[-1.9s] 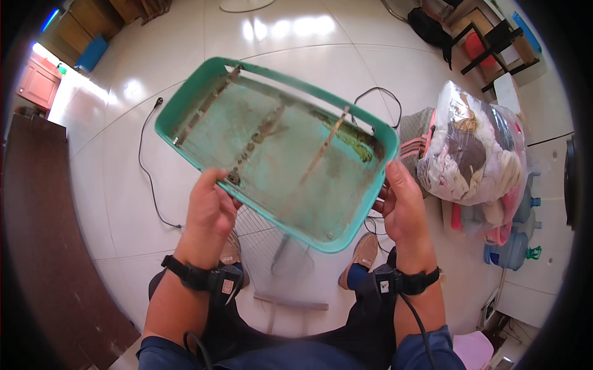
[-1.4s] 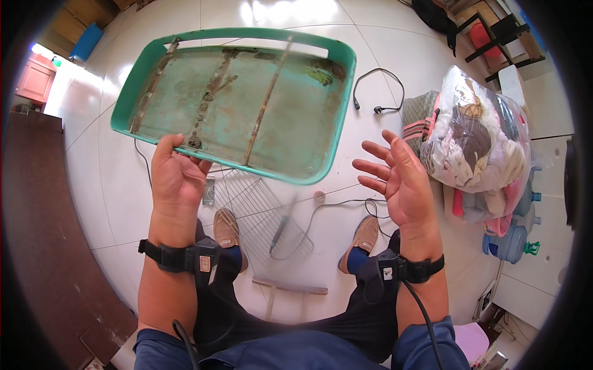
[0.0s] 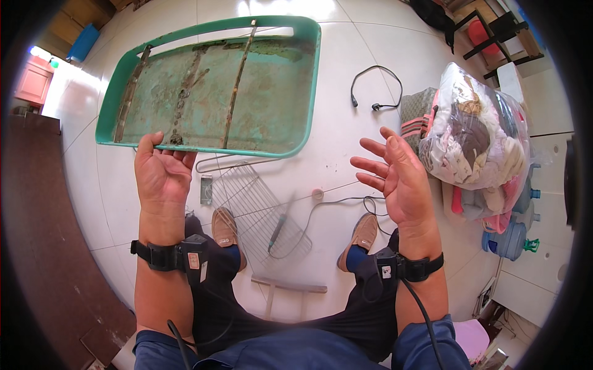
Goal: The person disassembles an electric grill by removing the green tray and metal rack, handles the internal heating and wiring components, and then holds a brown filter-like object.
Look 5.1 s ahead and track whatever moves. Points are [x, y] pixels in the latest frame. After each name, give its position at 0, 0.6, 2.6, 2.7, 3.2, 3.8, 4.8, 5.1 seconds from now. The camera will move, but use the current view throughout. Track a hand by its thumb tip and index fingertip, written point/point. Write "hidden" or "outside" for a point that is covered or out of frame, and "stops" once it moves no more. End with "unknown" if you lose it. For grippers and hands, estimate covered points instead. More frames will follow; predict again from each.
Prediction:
green grill tray: [211, 91] [275, 123] [260, 132] [258, 132] [256, 134] [261, 137] [274, 139] [274, 139]
black control box with wires and power cord: hidden [181, 225] [181, 225] [181, 225] [189, 229] [168, 187] [453, 248] [449, 248]
left hand: [160, 127]/[169, 124] [242, 147]/[244, 139] [155, 216]/[154, 215] [162, 220]/[161, 219] [200, 241]/[194, 238] [179, 205]/[189, 197] [406, 280]/[406, 210] [416, 295]/[418, 203]
right hand: [394, 135]/[382, 130] [409, 137]/[389, 134] [325, 145]/[322, 145] [325, 145]/[321, 144] [320, 152]/[318, 149] [321, 172]/[319, 165] [428, 249]/[424, 207] [434, 246]/[430, 214]

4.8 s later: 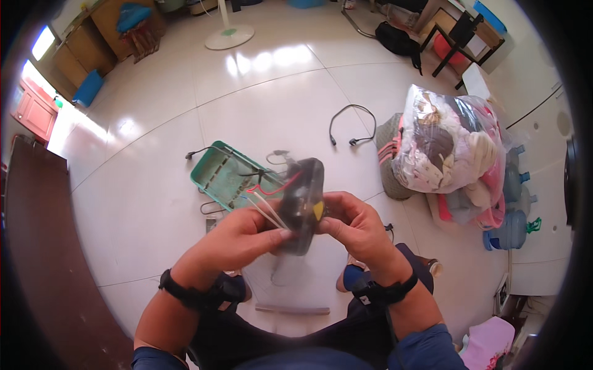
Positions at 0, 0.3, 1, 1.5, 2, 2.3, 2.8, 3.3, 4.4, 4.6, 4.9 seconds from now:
black control box with wires and power cord: [301, 205] [319, 215] [299, 223] [298, 222] [295, 222] stops
left hand: [289, 233]/[297, 201] [310, 249]/[310, 197] [297, 246]/[297, 206] [297, 248]/[296, 205] [295, 247]/[294, 205] [293, 247]/[297, 207] [291, 247]/[295, 210] [291, 246]/[293, 209] [293, 248]/[295, 209] [294, 247]/[298, 207] [294, 245]/[298, 205]
right hand: [319, 222]/[311, 197] [339, 225]/[329, 204] [322, 210]/[301, 219] [321, 212]/[304, 215] [319, 220]/[306, 209] [315, 221]/[301, 215] [311, 221]/[300, 211] [312, 220]/[300, 211] [316, 216]/[304, 213] [317, 220]/[306, 210] [316, 222]/[307, 209]

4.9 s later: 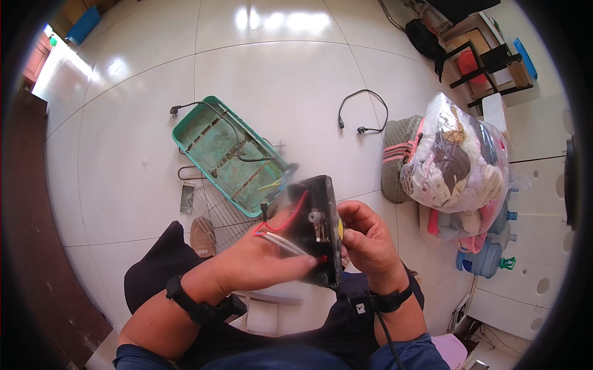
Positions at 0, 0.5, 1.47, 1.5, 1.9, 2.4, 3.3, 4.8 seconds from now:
right hand: [345, 232]/[333, 208] [349, 220]/[325, 215] [347, 218]/[325, 214] [347, 218]/[326, 214] [349, 214]/[323, 218] [348, 218]/[325, 215] [347, 216]/[325, 214] [345, 213]/[324, 210]

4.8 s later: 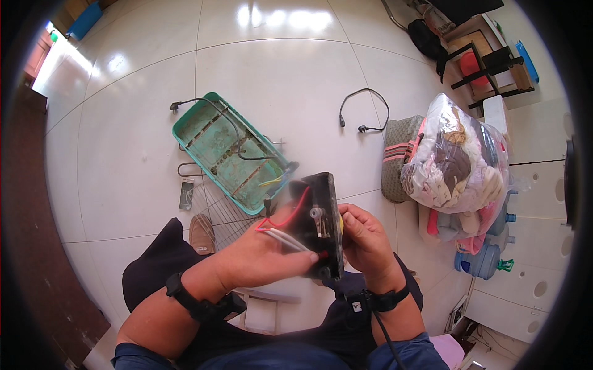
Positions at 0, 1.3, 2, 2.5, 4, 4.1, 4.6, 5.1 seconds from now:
black control box with wires and power cord: [316, 226] [328, 217] [326, 218] [325, 218] [324, 212] [324, 213] [320, 213] [319, 215]
left hand: [318, 259]/[324, 207] [297, 211]/[293, 195] [290, 205]/[291, 202] [284, 203]/[285, 198] [280, 211]/[279, 175] [283, 211]/[286, 170] [294, 209]/[295, 186] [282, 203]/[287, 192]
right hand: [346, 212]/[324, 209] [347, 214]/[326, 193] [344, 216]/[326, 194] [344, 215]/[326, 193] [329, 228]/[332, 185] [329, 231]/[331, 187] [327, 232]/[327, 190] [325, 231]/[325, 190]

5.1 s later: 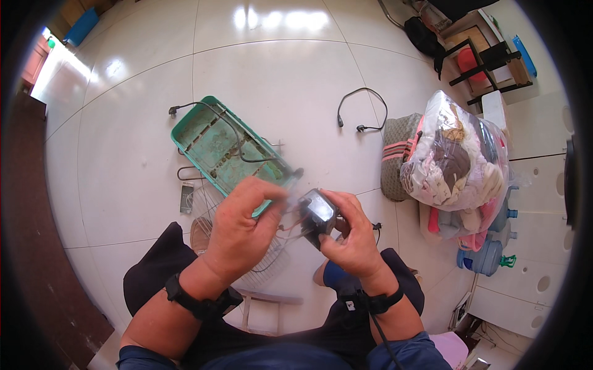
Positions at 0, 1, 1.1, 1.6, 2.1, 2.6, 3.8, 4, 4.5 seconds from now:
black control box with wires and power cord: [317, 216] [326, 224] [327, 221] [338, 214] [341, 212] [342, 211] [334, 211] [331, 211] [328, 214]
left hand: [280, 206]/[284, 194] [275, 196]/[276, 178] [275, 196]/[277, 179] [270, 192]/[273, 185] [275, 201]/[277, 195] [280, 206]/[283, 201] [286, 209]/[285, 205] stops
right hand: [324, 232]/[323, 191] [343, 215]/[317, 197] [347, 212]/[314, 200] [357, 201]/[321, 194] [360, 200]/[325, 192] [362, 199]/[327, 190] [354, 201]/[321, 191] [355, 202]/[321, 187] [349, 206]/[322, 189]

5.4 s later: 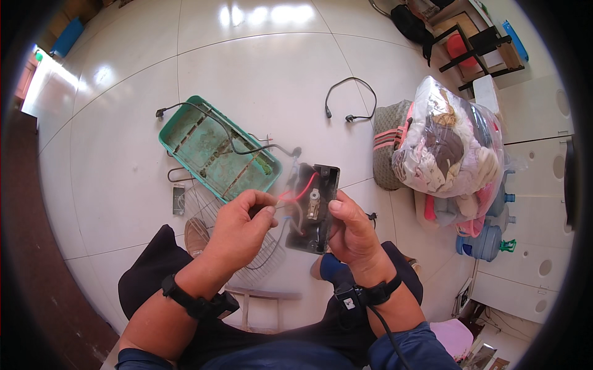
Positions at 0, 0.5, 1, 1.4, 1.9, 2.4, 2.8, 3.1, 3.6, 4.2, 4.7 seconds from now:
left hand: [270, 207]/[274, 203] [272, 206]/[275, 202] [273, 204]/[273, 194] [280, 208]/[282, 196] [287, 219]/[288, 206] [277, 209]/[280, 198] [280, 211]/[279, 200] [282, 215]/[279, 205] [287, 221]/[284, 214] stops

